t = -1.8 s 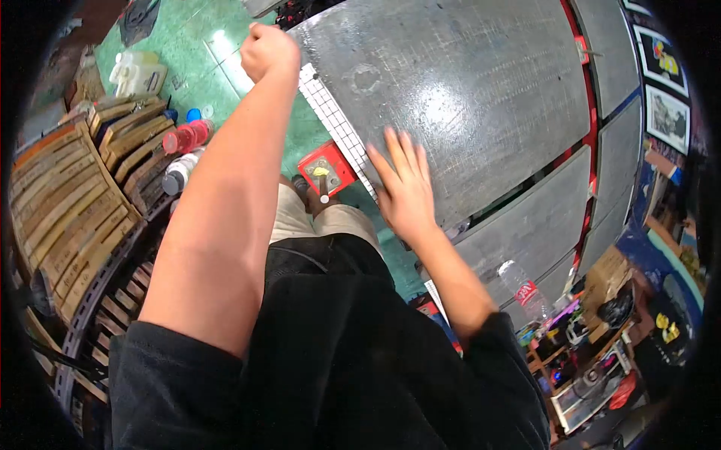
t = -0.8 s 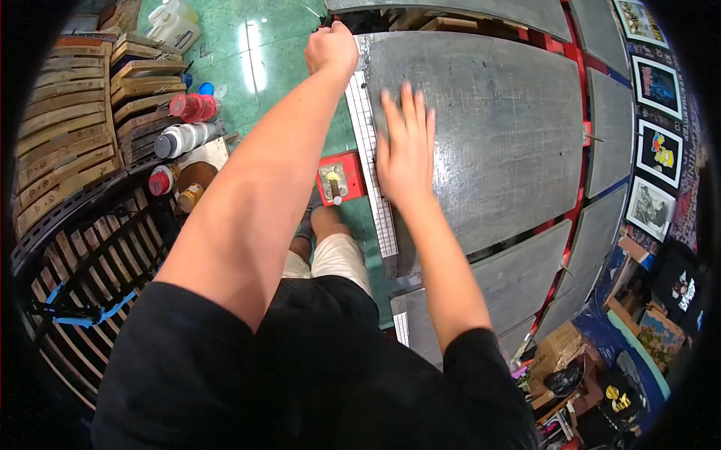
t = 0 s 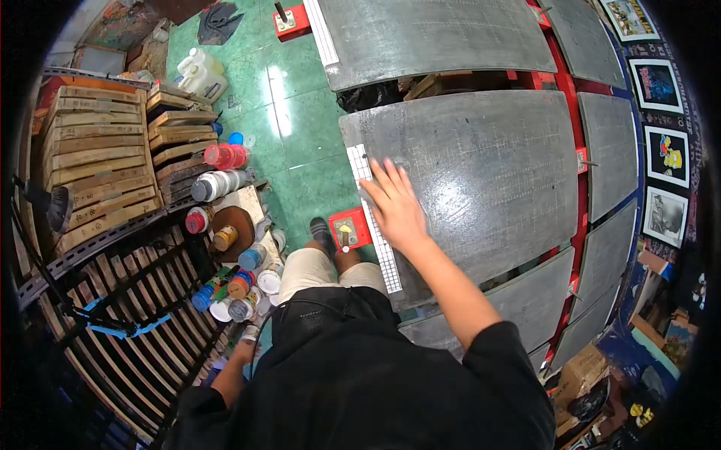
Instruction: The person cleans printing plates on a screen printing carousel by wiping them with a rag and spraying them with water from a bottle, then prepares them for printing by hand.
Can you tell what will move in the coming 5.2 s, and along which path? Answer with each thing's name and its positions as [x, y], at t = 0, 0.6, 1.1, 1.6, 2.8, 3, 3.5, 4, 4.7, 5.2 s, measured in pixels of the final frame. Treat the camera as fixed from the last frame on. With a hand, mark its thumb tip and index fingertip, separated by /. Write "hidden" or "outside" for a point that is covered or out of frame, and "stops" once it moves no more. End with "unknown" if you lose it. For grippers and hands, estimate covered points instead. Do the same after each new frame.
grey wiping rag: [374, 187] [264, 151] [281, 187] [264, 189] [259, 166] [256, 175] [262, 175] [285, 221] [509, 265] [452, 263]
left hand: [260, 341]/[259, 344] [232, 220]/[226, 198] [263, 188]/[253, 198] [267, 200]/[263, 164] [225, 158]/[218, 140] [230, 172]/[224, 145] [244, 159]/[233, 149] [286, 270]/[282, 218] [254, 222]/[252, 221] [334, 292]/[326, 285]
right hand: [371, 201]/[362, 177] [256, 138]/[261, 124] [285, 188]/[300, 175] [261, 186]/[274, 177] [311, 187]/[318, 179] [310, 186]/[321, 164] [320, 229]/[326, 207] [295, 228]/[315, 191] [508, 272]/[522, 259] [438, 267]/[450, 258]

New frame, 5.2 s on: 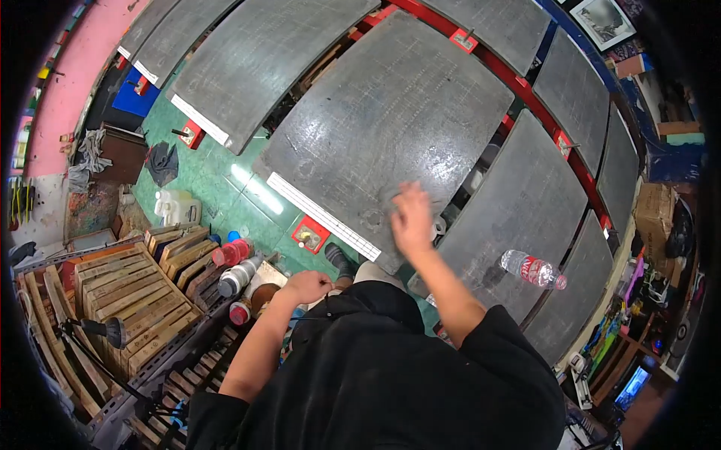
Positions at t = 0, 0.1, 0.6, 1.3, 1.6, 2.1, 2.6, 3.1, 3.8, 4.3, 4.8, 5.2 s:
grey wiping rag: [400, 202] [355, 229] [402, 214] [421, 201] [401, 232] [411, 242] [387, 208] [341, 222] [350, 198] [416, 87] [409, 85] [377, 97]
left hand: [330, 288]/[326, 287] [331, 292]/[326, 292] [344, 287]/[345, 283] [374, 266]/[382, 250] [354, 281]/[367, 268] [358, 272]/[374, 261] [336, 261]/[352, 247] [333, 255]/[351, 243] [368, 258]/[374, 255] [336, 241]/[350, 232] [359, 297]/[360, 295] [320, 323]/[318, 319]
right hand: [393, 214]/[394, 199] [359, 246]/[354, 231] [409, 229]/[401, 220] [427, 223]/[420, 213] [409, 244]/[403, 230] [414, 250]/[410, 241] [388, 217]/[391, 203] [350, 224]/[344, 208] [364, 203]/[355, 197] [415, 81]/[412, 76] [407, 88]/[405, 77] [378, 108]/[372, 98]

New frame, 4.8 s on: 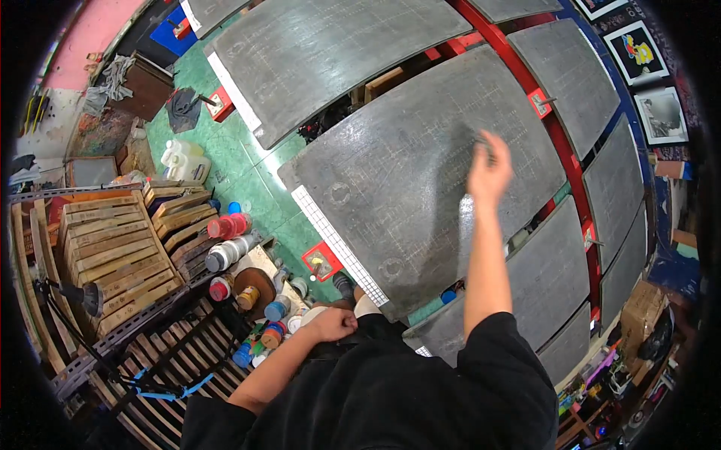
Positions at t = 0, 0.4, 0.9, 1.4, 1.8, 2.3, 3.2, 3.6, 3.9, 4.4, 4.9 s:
grey wiping rag: [482, 146] [441, 141] [484, 189] [279, 190] [443, 118] [524, 184] [538, 125] [374, 92] [435, 107] [478, 92] [438, 83]
left hand: [353, 332]/[353, 329] [307, 348]/[306, 343] [285, 275]/[285, 280] [301, 207]/[312, 207] [279, 212]/[296, 211] [274, 213]/[289, 216] [272, 212]/[286, 218] [272, 212]/[286, 216] [272, 210]/[287, 211] stops
right hand: [479, 149]/[482, 135] [438, 154]/[435, 139] [482, 190]/[492, 173] [294, 201]/[276, 195] [438, 126]/[434, 111] [513, 175]/[524, 167] [523, 116]/[537, 112] [395, 107]/[375, 93] [438, 103]/[449, 83] [464, 97]/[468, 84] [428, 88]/[424, 77]

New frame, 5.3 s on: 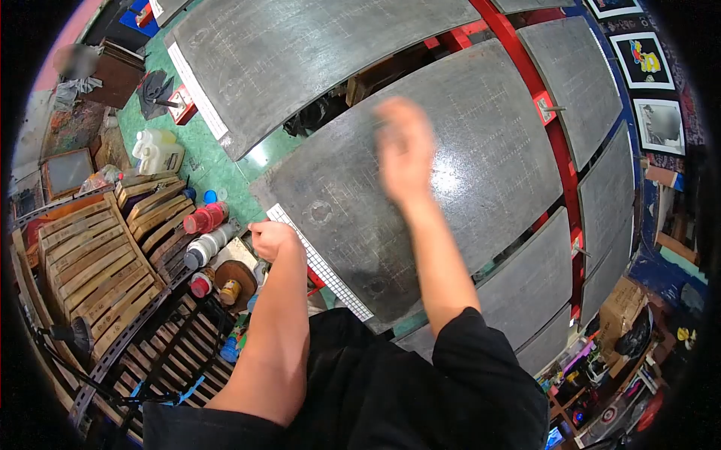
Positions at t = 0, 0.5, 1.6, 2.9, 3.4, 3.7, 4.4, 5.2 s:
grey wiping rag: [390, 129] [251, 209] [532, 162] [447, 119] [403, 77] [492, 143] [443, 213] [525, 191]
right hand: [391, 138]/[386, 115] [263, 215]/[248, 199] [528, 160]/[533, 149] [447, 134]/[453, 110] [421, 93]/[403, 75] [515, 152]/[515, 134] [445, 232]/[437, 207] [515, 200]/[521, 181]

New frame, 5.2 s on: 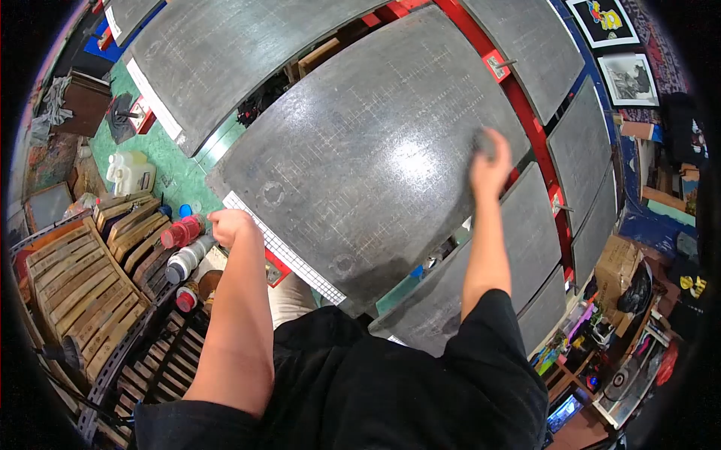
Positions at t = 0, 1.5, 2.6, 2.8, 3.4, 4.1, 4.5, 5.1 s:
grey wiping rag: [484, 145] [439, 245] [203, 133] [275, 221] [249, 206] [309, 107] [426, 100] [374, 231]
left hand: [207, 218]/[224, 219] [255, 343]/[252, 334] [237, 362]/[236, 357] [244, 364]/[245, 361] [215, 301]/[214, 289] [197, 181]/[218, 188] stops
right hand: [476, 157]/[478, 134] [431, 251]/[439, 234] [216, 143]/[185, 127] [294, 218]/[261, 220] [265, 202]/[235, 199] [323, 118]/[308, 96] [422, 113]/[417, 93] [349, 237]/[355, 216]

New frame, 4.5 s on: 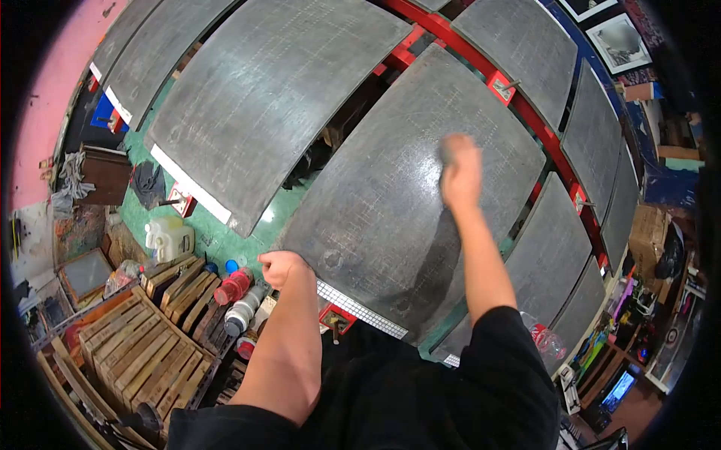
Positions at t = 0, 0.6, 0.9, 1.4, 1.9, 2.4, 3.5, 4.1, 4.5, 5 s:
grey wiping rag: [449, 152] [424, 276] [379, 285] [366, 285] [490, 179] [477, 274] [437, 320] [465, 283] [544, 165] [538, 155]
left hand: [259, 258]/[273, 260] [259, 257]/[278, 258] [259, 246]/[254, 245] [361, 295]/[375, 286] [490, 189]/[495, 178] [469, 286]/[490, 277] [435, 317]/[458, 313] [461, 287]/[484, 279] [546, 175]/[551, 160] [536, 163]/[543, 151]
right hand: [448, 164]/[441, 146] [404, 284]/[407, 267] [374, 300]/[386, 277] [485, 332]/[502, 341] stops

